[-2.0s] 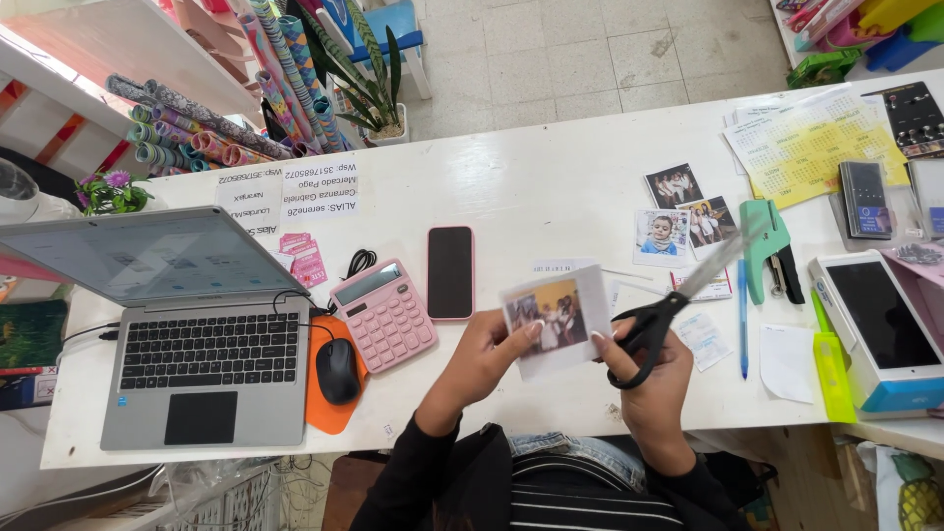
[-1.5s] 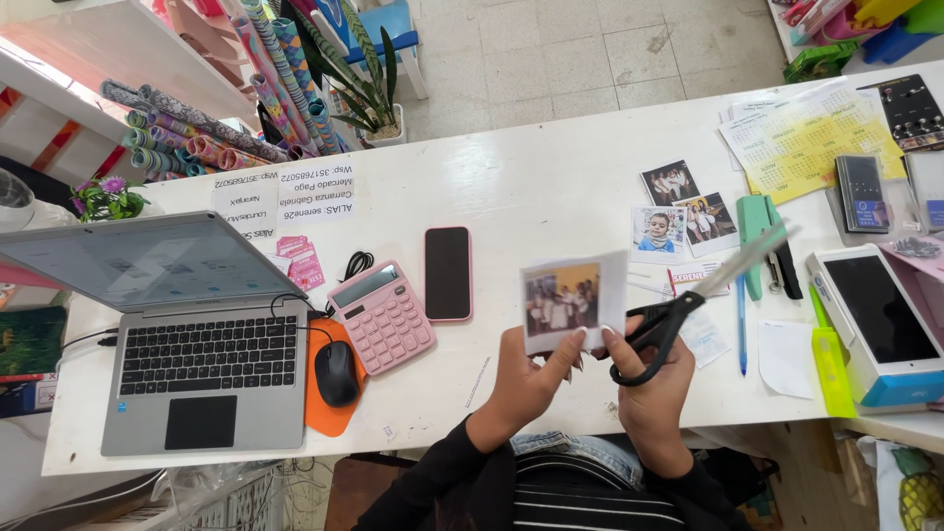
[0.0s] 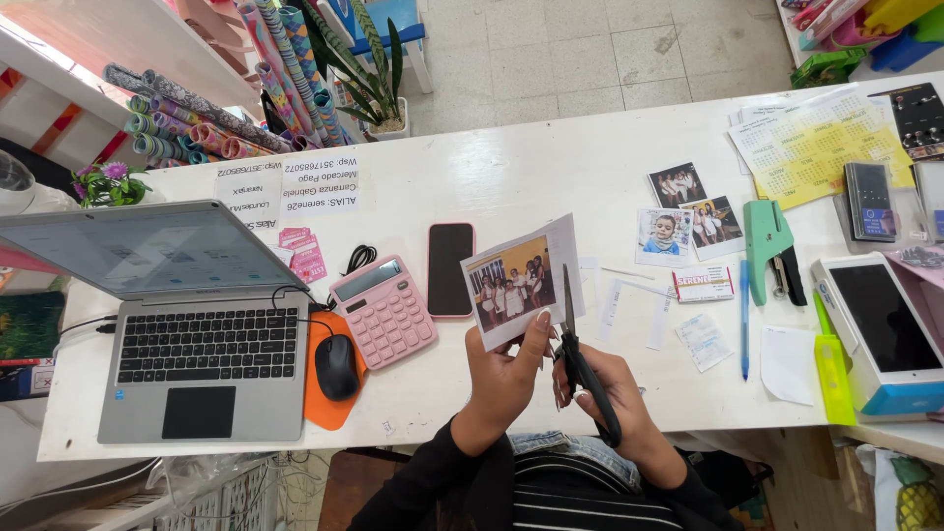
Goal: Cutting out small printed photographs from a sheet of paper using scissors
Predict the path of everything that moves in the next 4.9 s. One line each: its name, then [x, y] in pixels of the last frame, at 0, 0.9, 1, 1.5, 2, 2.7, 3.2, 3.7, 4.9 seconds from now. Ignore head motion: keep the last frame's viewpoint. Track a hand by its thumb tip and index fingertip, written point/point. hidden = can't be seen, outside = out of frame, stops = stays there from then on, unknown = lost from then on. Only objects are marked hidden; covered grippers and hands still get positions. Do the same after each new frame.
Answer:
black-handled scissors: [571, 345] [568, 336] [568, 337] [568, 335] [571, 332] [577, 333] [596, 322] [676, 297] [571, 349]
group photo with yellow wall: [519, 283] [515, 282] [514, 282] [514, 279] [516, 282] [526, 288] [548, 299] [573, 320] [503, 280]
left hand: [546, 316]/[549, 334] [545, 314]/[547, 336] [545, 314]/[547, 334] [543, 314]/[548, 334] [550, 318]/[550, 342] [559, 323]/[557, 349] [569, 328]/[566, 359] [557, 353]/[546, 375] [535, 306]/[533, 299]
right hand: [578, 392]/[557, 389] [566, 387]/[563, 398] [564, 386]/[563, 398] [561, 382]/[567, 401] [564, 380]/[570, 399] [569, 380]/[573, 403] [583, 367]/[581, 393] [606, 337]/[618, 337] [571, 389]/[559, 383]

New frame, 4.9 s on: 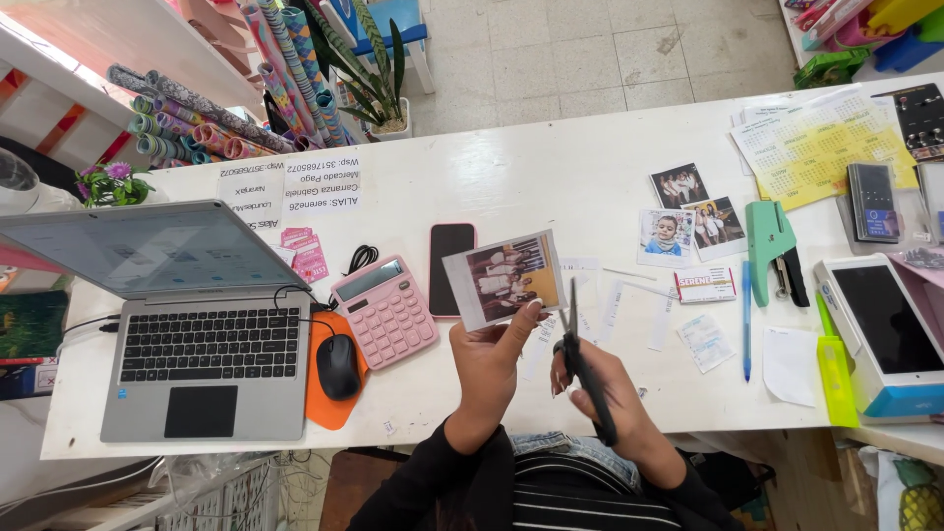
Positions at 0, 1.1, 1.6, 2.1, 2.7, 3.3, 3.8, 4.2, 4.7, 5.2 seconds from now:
black-handled scissors: [572, 350] [574, 344] [575, 343] [571, 337] [569, 334] [575, 333] [577, 332] [608, 307] [644, 277] [660, 268]
group photo with yellow wall: [504, 280] [509, 289] [511, 291] [506, 288] [504, 287] [515, 290] [519, 293] [521, 287] [560, 300] [554, 281]
left hand: [537, 307]/[534, 299] [542, 312]/[539, 313] [545, 313]/[542, 315] [540, 310]/[536, 307] [538, 308]/[538, 311] [549, 314]/[546, 315] [553, 317]/[551, 318] [553, 312]/[548, 309] [541, 294]/[541, 292] [536, 302]/[536, 299]
right hand: [573, 390]/[561, 383] [573, 384]/[564, 388] [571, 381]/[564, 386] [563, 379]/[565, 395] [556, 380]/[566, 399] [560, 378]/[569, 398] [564, 374]/[572, 396] [575, 350]/[572, 357] [606, 330]/[618, 321] [618, 307]/[627, 304]

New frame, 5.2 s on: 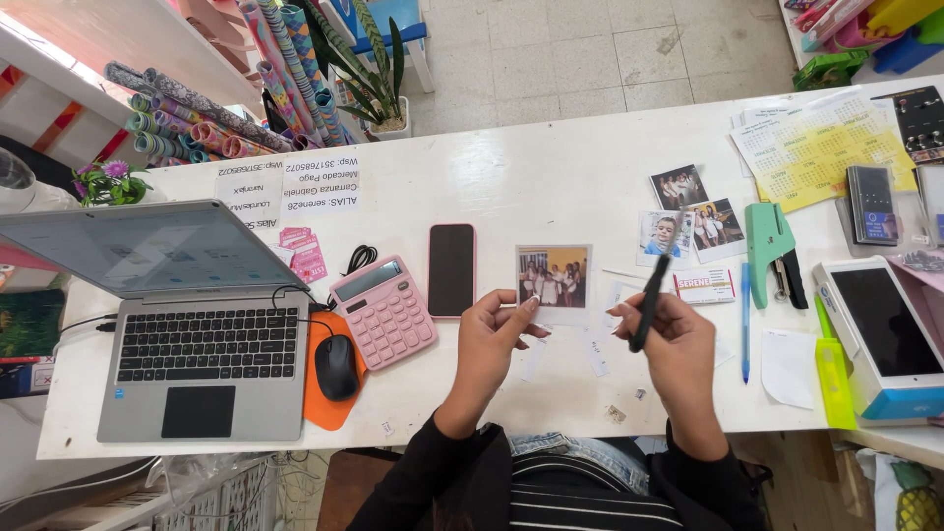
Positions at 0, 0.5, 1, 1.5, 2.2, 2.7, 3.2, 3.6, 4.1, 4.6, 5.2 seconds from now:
black-handled scissors: [659, 270] [617, 286] [668, 273] [585, 311] [575, 322] stops
group photo with yellow wall: [553, 283] [553, 273] [591, 313] [550, 272] [628, 226] [624, 213] [633, 196] [606, 188] [584, 185] [578, 187] [543, 220]
baby photo: [662, 235] [662, 235] [662, 235] [662, 235] [703, 208] [697, 193] [688, 172] [660, 168] [634, 172] [617, 172] [572, 217]
group photo with dark and gold background: [717, 227] [717, 227] [717, 227] [717, 227] [717, 227] [717, 227] [717, 227] [703, 224] [672, 241] [645, 231] [615, 262]
dark group photo: [679, 187] [679, 187] [679, 187] [679, 187] [679, 187] [679, 187] [679, 187] [679, 187] [679, 187] [620, 203] [586, 231]
left hand: [535, 304]/[535, 300] [526, 296]/[531, 291] [567, 331]/[572, 328] [528, 292]/[526, 293] [609, 240]/[605, 240] [604, 222]/[597, 229] [624, 200]/[622, 207] [627, 200]/[616, 205] [604, 198]/[593, 196] [600, 198]/[593, 202] [575, 245]/[561, 239]
right hand: [617, 310]/[626, 306] [598, 326]/[600, 329] [616, 318]/[630, 313] [587, 348]/[600, 341] [689, 262]/[721, 236] [694, 236]/[701, 232] [677, 215]/[689, 206] [696, 206]/[736, 177] [688, 215]/[737, 174] [670, 192]/[656, 217] [641, 232]/[641, 224]

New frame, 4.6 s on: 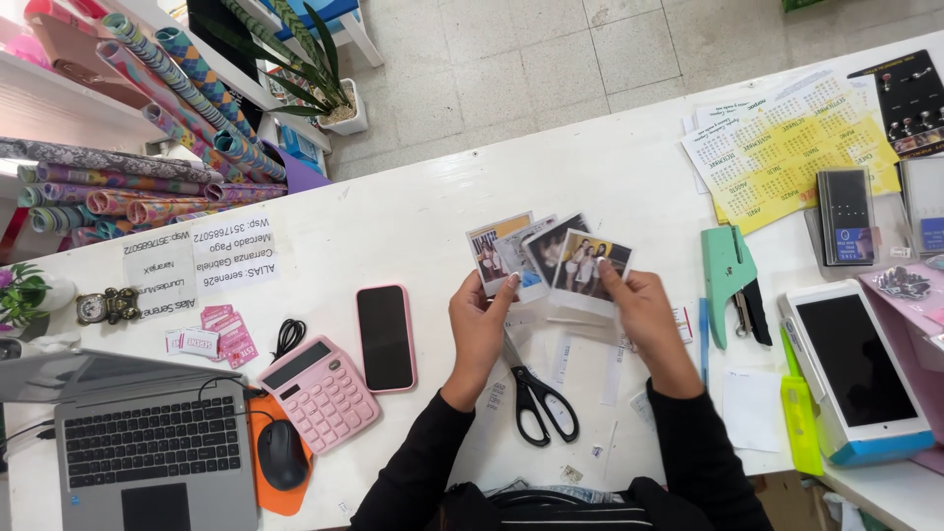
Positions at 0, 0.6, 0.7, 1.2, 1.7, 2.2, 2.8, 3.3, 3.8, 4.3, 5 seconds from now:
black-handled scissors: [522, 375] [522, 375] [522, 375] [522, 375] [522, 375] [522, 375] [556, 345] [572, 358] [599, 343] [680, 355] [674, 342]
group photo with yellow wall: [497, 255] [460, 301] [453, 316] [432, 346] [471, 321] [476, 375] [408, 358] [435, 342] [429, 300] [441, 295] [441, 295]
baby photo: [525, 261] [478, 317] [464, 334] [423, 382] [461, 364] [473, 382] [417, 360] [443, 338] [447, 302] [461, 290] [461, 290]
group photo with dark and gold background: [590, 271] [559, 314] [542, 325] [526, 363] [525, 356] [478, 379] [466, 390] [465, 363] [500, 295] stops
dark group photo: [556, 248] [519, 292] [499, 301] [471, 364] [492, 350] [476, 378] [442, 348] [471, 323] [490, 260] stops
white paper scraps: [584, 364] [584, 364] [584, 364] [584, 364] [584, 364] [584, 364] [538, 384] [542, 364] [559, 356] [603, 356] [589, 383]
left hand: [518, 275]/[514, 275] [483, 358]/[470, 344] [472, 373]/[458, 351] [444, 416]/[427, 411] [432, 391]/[458, 385] [449, 422]/[443, 391] [398, 389]/[396, 375] [454, 401]/[415, 368] [445, 369]/[410, 338] [624, 422]/[621, 325] [587, 384]/[584, 380]
right hand: [597, 260]/[585, 289] [563, 321]/[564, 308] [544, 338]/[544, 323] [520, 395]/[521, 379] [507, 400]/[509, 386] [464, 413]/[462, 392] [504, 403]/[506, 356] [485, 411]/[495, 359] [594, 380]/[610, 359] [668, 374]/[684, 364] [620, 453]/[637, 437]

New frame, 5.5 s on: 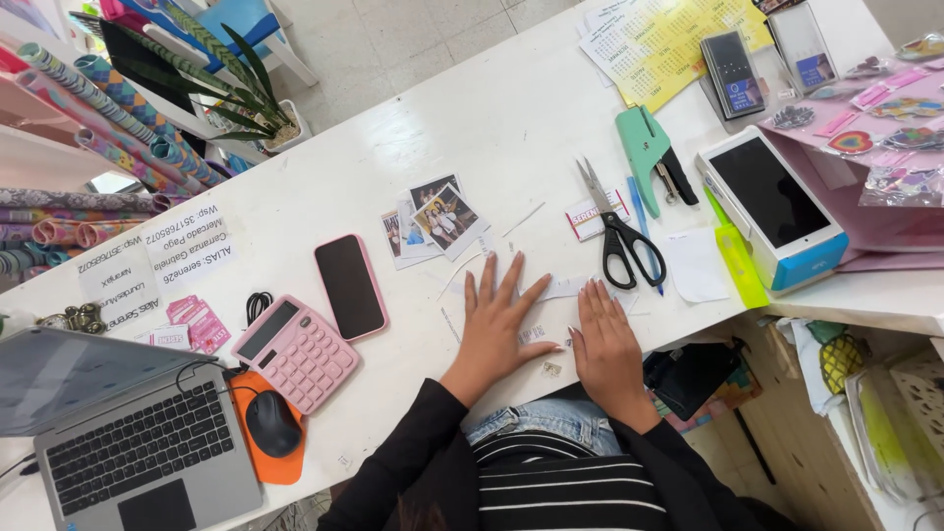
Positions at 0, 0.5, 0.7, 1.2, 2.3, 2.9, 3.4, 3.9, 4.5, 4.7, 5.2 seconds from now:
white paper scraps: [549, 307] [512, 320] [496, 324] [508, 327] [535, 292] [480, 295] [480, 318] [519, 284] [501, 278] [510, 283] [506, 302]
left hand: [567, 350]/[547, 277] [505, 351]/[509, 332] [477, 389]/[462, 323] [504, 327]/[501, 281] [516, 340]/[506, 294] [454, 283]/[482, 277] [480, 301]/[499, 289] [414, 250]/[403, 222] [401, 242]/[392, 244] [435, 260]/[426, 257] [491, 307]/[490, 303]
right hand: [571, 325]/[579, 291] [507, 373]/[523, 307] [503, 387]/[523, 303] [482, 362]/[503, 283] [533, 259]/[518, 285] [477, 309]/[479, 308] [471, 327]/[445, 311] [515, 284]/[509, 289] [499, 270]/[496, 268] [494, 268]/[492, 269] [488, 288]/[470, 278]

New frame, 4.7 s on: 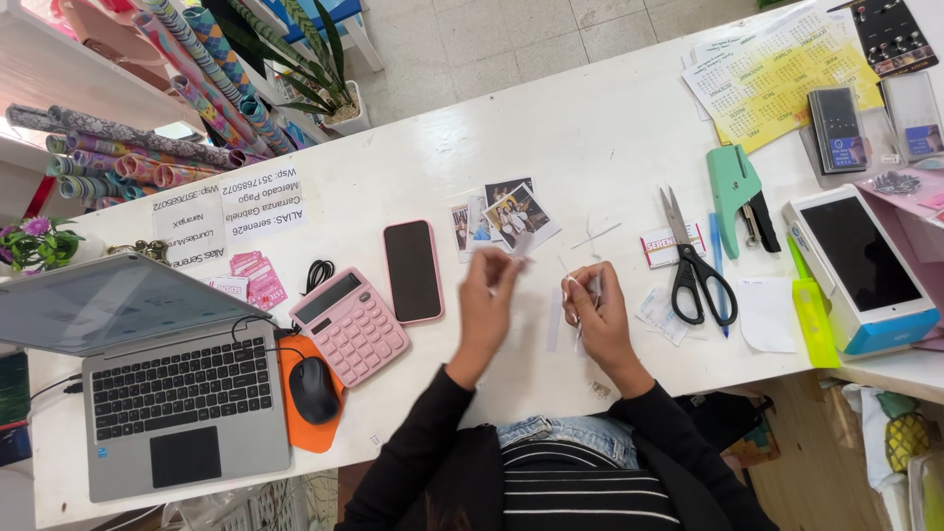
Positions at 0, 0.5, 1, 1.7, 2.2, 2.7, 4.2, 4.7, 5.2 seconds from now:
white paper scraps: [581, 298] [583, 319] [611, 323] [514, 337] [563, 339] [535, 351] [561, 350] [566, 349] [630, 312]
left hand: [521, 262]/[511, 257] [579, 318]/[580, 314] [598, 363]/[589, 302] [490, 300]/[504, 309] [555, 326]/[559, 368] [504, 306]/[548, 319] [583, 380]/[556, 325] [529, 350]/[560, 303] [567, 358]/[561, 283]
right hand: [577, 280]/[575, 281] [581, 299]/[561, 286] [647, 296]/[617, 316] [515, 386]/[526, 338] [568, 351]/[571, 331] [559, 362]/[542, 362] [564, 312]/[552, 304] [577, 299]/[565, 311] [634, 271]/[623, 278]

